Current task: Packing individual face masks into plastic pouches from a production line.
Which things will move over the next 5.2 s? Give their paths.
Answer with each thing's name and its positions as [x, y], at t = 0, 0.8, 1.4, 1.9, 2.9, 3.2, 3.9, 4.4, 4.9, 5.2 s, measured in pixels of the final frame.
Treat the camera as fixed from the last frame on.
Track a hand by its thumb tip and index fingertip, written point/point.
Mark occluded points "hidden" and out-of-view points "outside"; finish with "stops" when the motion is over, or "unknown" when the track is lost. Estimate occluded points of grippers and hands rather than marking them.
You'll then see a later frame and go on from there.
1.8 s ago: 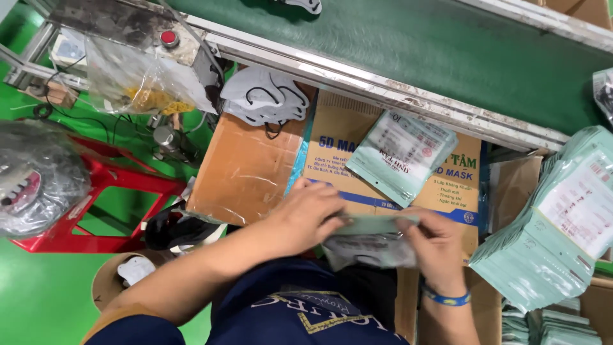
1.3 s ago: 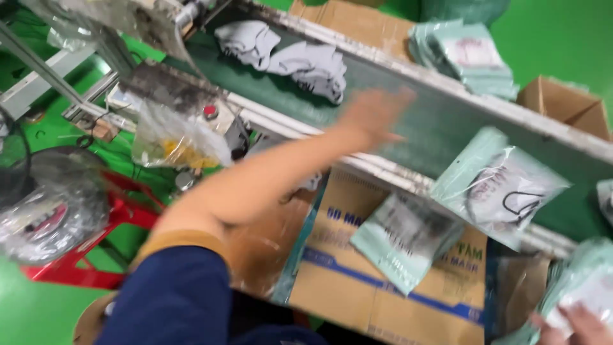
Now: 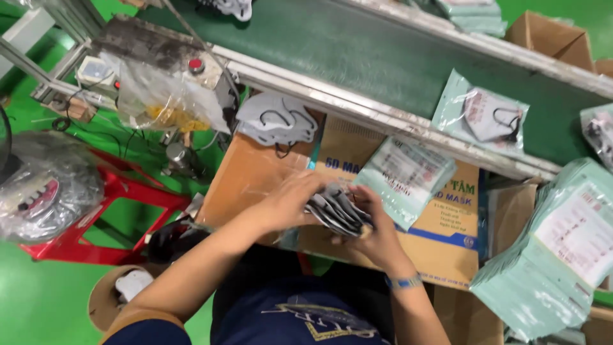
green plastic mask pouch: hidden [404, 176] [404, 170] [394, 202] [383, 252] [372, 265] [374, 248] [379, 251] [390, 238] [468, 119]
stack of grey face masks: [339, 209] [348, 227] [360, 241] [364, 234] [383, 251] [381, 266] [374, 256] [378, 259] [387, 248] [475, 131]
left hand: [321, 221]/[330, 182] [324, 271]/[336, 208] [352, 244]/[359, 216] [350, 234]/[358, 225] [370, 261]/[381, 263] [362, 249]/[360, 228] [357, 245]/[353, 227] [350, 245]/[346, 238] [372, 235]/[367, 228] [436, 113]/[426, 97]
right hand: [338, 233]/[359, 188] [339, 245]/[350, 223] [376, 206]/[381, 203] [395, 188]/[386, 184] [356, 267]/[356, 228] [375, 251]/[376, 245] [394, 241]/[393, 235] [419, 243]/[419, 233] [417, 245]/[415, 236] [525, 239]/[540, 220]

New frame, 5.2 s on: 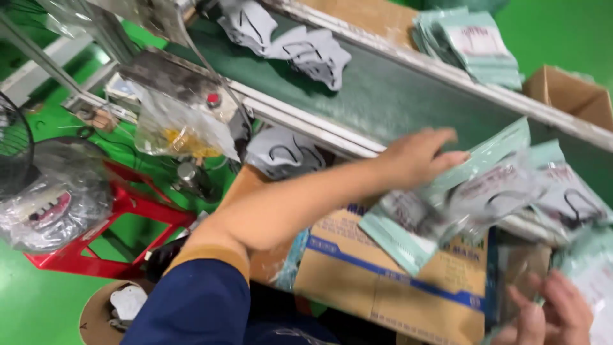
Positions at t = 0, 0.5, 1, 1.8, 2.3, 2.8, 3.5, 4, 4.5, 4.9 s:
green plastic mask pouch: [484, 177] [554, 190] stops
green plastic mask pouch: hidden hidden hidden hidden [418, 194] [413, 213] [387, 222] [429, 244] [371, 294] [378, 285]
stack of grey face masks: [490, 190] [500, 153] stops
stack of grey face masks: [311, 56] [315, 69] [402, 195] [341, 265] [381, 244] [330, 253] [356, 278] [392, 225] [373, 297] [373, 295]
left hand: [451, 161]/[442, 143] [323, 83]/[336, 72] [377, 203]/[376, 143] [321, 267]/[340, 232] [337, 287]/[355, 228] [317, 245]/[331, 214] [338, 270]/[352, 250] [366, 229]/[367, 223] [369, 307]/[372, 296] [369, 276]/[372, 253]
right hand: [533, 299]/[550, 281] [461, 270]/[459, 264] [380, 222]/[402, 201] [342, 275]/[353, 242] [353, 266]/[362, 247] [391, 243]/[390, 232] [387, 221]/[380, 210] [368, 238]/[382, 211] [374, 287]/[379, 249] [384, 274]/[385, 265]

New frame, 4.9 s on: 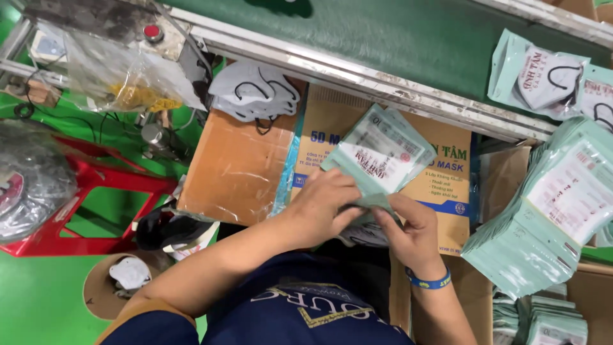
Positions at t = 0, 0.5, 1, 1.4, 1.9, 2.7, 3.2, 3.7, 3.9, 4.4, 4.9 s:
green plastic mask pouch: [369, 222] [384, 222] [383, 226] [387, 224] [506, 103] [503, 56] stops
stack of grey face masks: [366, 233] [380, 234] [380, 236] [384, 232] [502, 122] [501, 64] stops
stack of grey face masks: hidden outside outside outside outside [366, 34] [338, 167] [316, 212] [323, 219] [354, 226] [339, 225]
left hand: [361, 215]/[361, 191] [348, 211]/[339, 200] [374, 207]/[369, 188] [383, 208]/[379, 198] [368, 70]/[364, 43] [362, 77]/[344, 22] [326, 192]/[338, 137] [312, 222]/[312, 174] [315, 211]/[315, 185] [328, 242]/[343, 203] [340, 224]/[350, 188]
right hand: [377, 210]/[377, 202] [421, 206]/[419, 197] [410, 207]/[407, 205] [405, 212]/[403, 207] [526, 135]/[541, 151] [347, 139]/[378, 98] [345, 196]/[358, 159] [317, 218]/[330, 187] [327, 215]/[332, 196] [335, 224]/[336, 207] [373, 185]/[373, 178]

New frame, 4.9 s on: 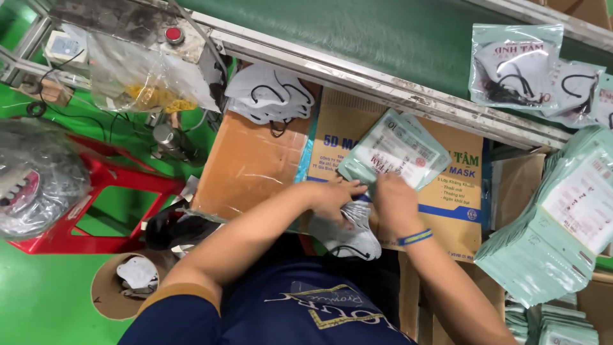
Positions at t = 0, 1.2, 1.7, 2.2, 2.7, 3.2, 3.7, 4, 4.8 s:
green plastic mask pouch: [395, 153] [363, 251] [365, 252] [435, 173] [485, 59] stops
stack of grey face masks: [347, 232] [364, 254] [363, 263] [433, 185] [495, 63] stops
stack of grey face masks: hidden hidden hidden outside outside [372, 23] [353, 186] [336, 204] [327, 203]
left hand: [347, 231]/[357, 196] [364, 256]/[377, 246] [355, 234]/[357, 221] [417, 153]/[407, 153] [286, 8]/outside [347, 65]/[345, 22] [345, 223]/[369, 144] [326, 209]/[337, 171] [320, 209]/[323, 170]
right hand: [379, 194]/[380, 186] [353, 255]/[353, 221] [378, 232]/[376, 227] [487, 234]/[493, 225] [495, 226]/[486, 222] [373, 172]/[402, 138] [357, 203]/[362, 179] [344, 213]/[363, 171] [329, 216]/[339, 183]

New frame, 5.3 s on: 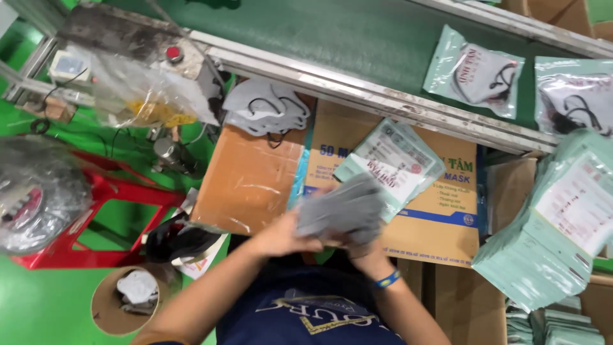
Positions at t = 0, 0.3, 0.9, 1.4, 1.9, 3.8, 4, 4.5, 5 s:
green plastic mask pouch: [393, 163] [383, 163] [381, 172] [411, 191] [373, 259] [526, 96] stops
stack of grey face masks: [342, 211] [290, 197] [355, 224] [377, 177] [374, 262] [539, 98] stops
stack of grey face masks: hidden hidden hidden hidden hidden [235, 45] [235, 45] [278, 23] [287, 17]
left hand: [321, 249]/[331, 196] [292, 215]/[299, 197] [344, 231]/[357, 208] [353, 193]/[355, 184] [361, 262]/[361, 254] [358, 147]/[361, 132] [332, 126]/[331, 84] [292, 44]/[302, 26] [309, 28]/[307, 23]
right hand: [340, 226]/[342, 208] [362, 206]/[364, 192] [387, 179]/[379, 169] [355, 202]/[363, 175] [369, 241]/[369, 223] unknown

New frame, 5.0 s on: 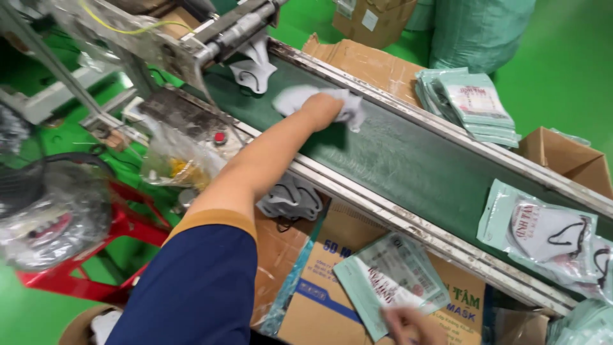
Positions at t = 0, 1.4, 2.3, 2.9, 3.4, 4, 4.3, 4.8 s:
green plastic mask pouch: hidden hidden [387, 269] [386, 260] [382, 266] [389, 291] outside outside
stack of grey face masks: [324, 105] [309, 308] [345, 293] [311, 319] [336, 330] [355, 275] outside outside
left hand: [340, 116]/[339, 112] [303, 311]/[314, 264] [309, 334]/[321, 265] [308, 315]/[332, 277] [331, 326]/[347, 306] [343, 288]/[349, 280] outside [335, 336]/[336, 320]
right hand: [398, 308]/[399, 302] [306, 318]/[321, 276] [318, 313]/[330, 287] [355, 291]/[358, 285] [378, 267]/[377, 254] [344, 300]/[356, 272] outside/[334, 321] [359, 337]/[356, 329]

